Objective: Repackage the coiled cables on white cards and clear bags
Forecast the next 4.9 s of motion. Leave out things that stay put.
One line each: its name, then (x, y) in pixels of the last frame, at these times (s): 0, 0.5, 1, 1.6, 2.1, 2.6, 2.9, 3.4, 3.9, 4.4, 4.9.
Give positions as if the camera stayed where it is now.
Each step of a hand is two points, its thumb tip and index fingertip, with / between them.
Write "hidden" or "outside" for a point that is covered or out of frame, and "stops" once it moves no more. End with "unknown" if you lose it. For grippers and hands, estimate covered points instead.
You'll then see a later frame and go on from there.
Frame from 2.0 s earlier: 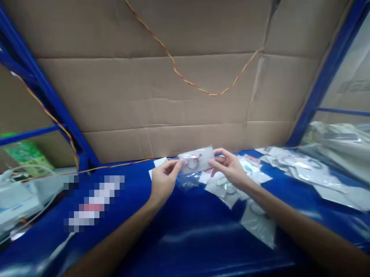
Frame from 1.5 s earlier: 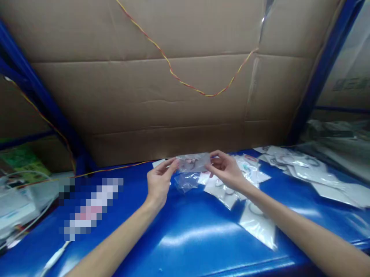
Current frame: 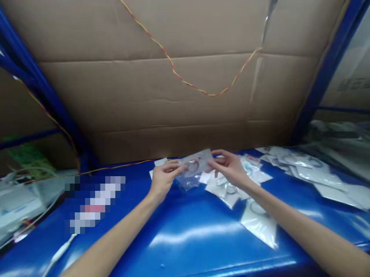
white card with purple coiled cable: (195, 163) (160, 156) (160, 168) (154, 179) stops
clear plastic bag: (197, 162) (212, 139) (192, 169) (190, 168) (189, 178) stops
white card with coiled cable: hidden (207, 163) (207, 164) (207, 165) (219, 141) (191, 167) (190, 169) (196, 172) (194, 172) (200, 159) (198, 158)
clear plastic bag: hidden (207, 163) (207, 164) (207, 165) (219, 141) (191, 167) (190, 169) (195, 172) (193, 172) (198, 159) (196, 159)
left hand: (187, 167)/(185, 167) (153, 152)/(153, 153) (159, 166)/(158, 163) (197, 191)/(203, 179) (197, 189)/(201, 178) (193, 170)/(188, 161) (189, 175)/(186, 164) (186, 171)/(187, 173) (186, 174)/(185, 180) (178, 165)/(174, 167) (182, 161)/(182, 161)
right hand: (208, 162)/(209, 157) (223, 147)/(221, 145) (204, 177)/(196, 173) (211, 173)/(206, 166) (228, 143)/(225, 142) (201, 171)/(202, 170) (201, 171)/(203, 173) (200, 178)/(209, 177) (200, 178)/(206, 179) (209, 160)/(209, 160) (210, 158)/(207, 157)

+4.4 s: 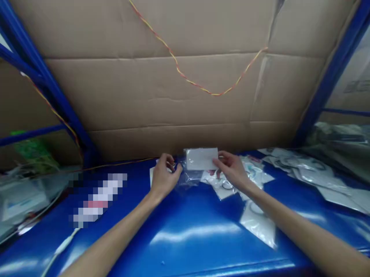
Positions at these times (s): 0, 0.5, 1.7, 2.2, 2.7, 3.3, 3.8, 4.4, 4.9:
white card with coiled cable: (202, 158) (200, 158) (196, 160) (194, 159) (161, 161) (165, 168) (168, 167) (161, 165) (161, 165)
clear plastic bag: (200, 158) (199, 159) (196, 160) (195, 160) (206, 143) (190, 170) stops
white card with green coiled cable: hidden hidden hidden hidden hidden hidden hidden (209, 156) (199, 170)
clear plastic bag: hidden hidden hidden hidden hidden hidden hidden (209, 156) (199, 170)
left hand: (179, 164)/(176, 165) (184, 160)/(184, 160) (187, 163)/(188, 161) (184, 162)/(185, 160) (151, 155)/(150, 162) (157, 162)/(156, 162) (172, 159)/(170, 154) (193, 179)/(196, 167) (194, 181)/(199, 176)
right hand: (211, 159)/(211, 160) (213, 158)/(209, 156) (209, 160)/(208, 161) (208, 161)/(206, 161) (222, 148)/(220, 147) (209, 176)/(202, 166) unknown

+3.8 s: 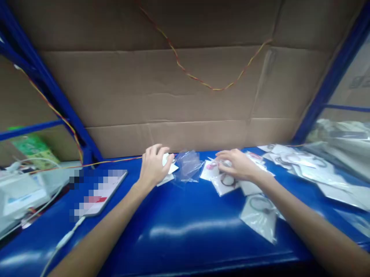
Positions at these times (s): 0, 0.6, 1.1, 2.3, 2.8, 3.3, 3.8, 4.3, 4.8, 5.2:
white card with green coiled cable: hidden (210, 152) (200, 166) (206, 160) (203, 159) (188, 159) (172, 151) (163, 155) (162, 163) (162, 166)
clear plastic bag: hidden (210, 152) (200, 166) (203, 161) (202, 159) (208, 155) (213, 142) (207, 144) (208, 150) (208, 150)
left hand: (173, 155)/(170, 151) (193, 175)/(197, 163) (194, 177)/(200, 172) (193, 164)/(193, 161) (192, 162)/(191, 156) (182, 156)/(176, 154) (168, 149)/(164, 146) (158, 150)/(157, 148) (157, 158)/(158, 154) (158, 160)/(159, 160)

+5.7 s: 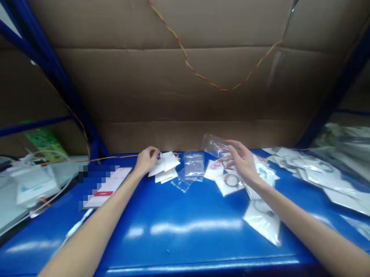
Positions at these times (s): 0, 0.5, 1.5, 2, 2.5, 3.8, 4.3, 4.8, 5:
clear plastic bag: (216, 146) (196, 161) stops
white card with pink coiled cable: (214, 169) (214, 169) (219, 171) (219, 171) hidden (223, 154) (203, 169) (204, 158) (209, 154)
clear plastic bag: (214, 169) (214, 169) (219, 171) (219, 171) hidden (222, 154) (202, 169) (202, 158) (205, 154)
left hand: (159, 152)/(160, 154) (164, 154)/(165, 155) (200, 182)/(199, 177) (200, 182)/(199, 177) (199, 182)/(201, 175) (200, 178)/(202, 164) (202, 174)/(205, 173) (198, 161)/(184, 167) (197, 161)/(191, 164)
right hand: (227, 146)/(224, 143) (212, 170)/(207, 156) (210, 182)/(216, 170) (213, 182)/(213, 164) unknown

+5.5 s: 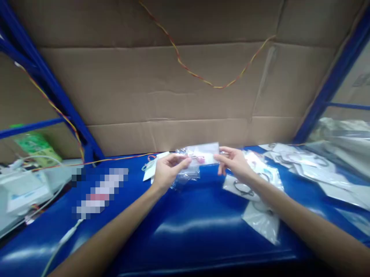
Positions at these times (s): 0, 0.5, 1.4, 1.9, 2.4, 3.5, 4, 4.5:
white card with pink coiled cable: (203, 154) (202, 154) (161, 148) (161, 163) (161, 163) (157, 164) stops
clear plastic bag: (201, 154) (200, 154) (191, 160) (193, 166) stops
white card with yellow coiled cable: hidden hidden hidden (227, 160) hidden (212, 160) (196, 165) (195, 167)
clear plastic bag: hidden hidden hidden (227, 160) hidden (212, 160) (196, 165) (194, 167)
left hand: (192, 161)/(189, 159) (193, 162)/(191, 155) (152, 145)/(150, 145) (157, 157)/(158, 156) (158, 155)/(163, 154) (209, 183)/(208, 161) (197, 169)/(200, 167) (192, 166)/(195, 167)
right hand: (212, 156)/(212, 152) (211, 157)/(210, 153) (207, 169)/(199, 160) (225, 156)/(224, 156) unknown

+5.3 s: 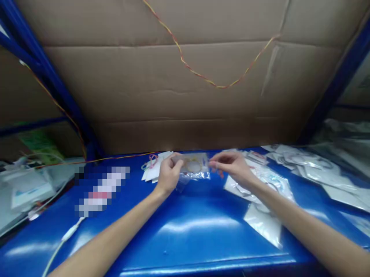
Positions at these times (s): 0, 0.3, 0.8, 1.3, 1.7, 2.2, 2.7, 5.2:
white card with yellow coiled cable: (194, 163) (194, 163) (196, 167) (206, 157) (202, 164) (202, 170) (202, 170) hidden
clear plastic bag: (195, 163) (195, 163) (196, 167) (191, 160) (156, 137) (163, 160) (159, 152) (205, 174)
left hand: (184, 161)/(186, 161) (185, 163)/(188, 163) (190, 168)/(191, 168) (179, 158)/(180, 159) (149, 144)/(147, 140) (155, 149)/(156, 154) (151, 146)/(154, 150) unknown
right hand: (209, 164)/(210, 165) (208, 165)/(210, 166) (205, 169)/(212, 171) (215, 156)/(222, 162) (209, 168)/(211, 168) (217, 157)/(220, 160) (224, 157)/(227, 159) (220, 154)/(221, 159)

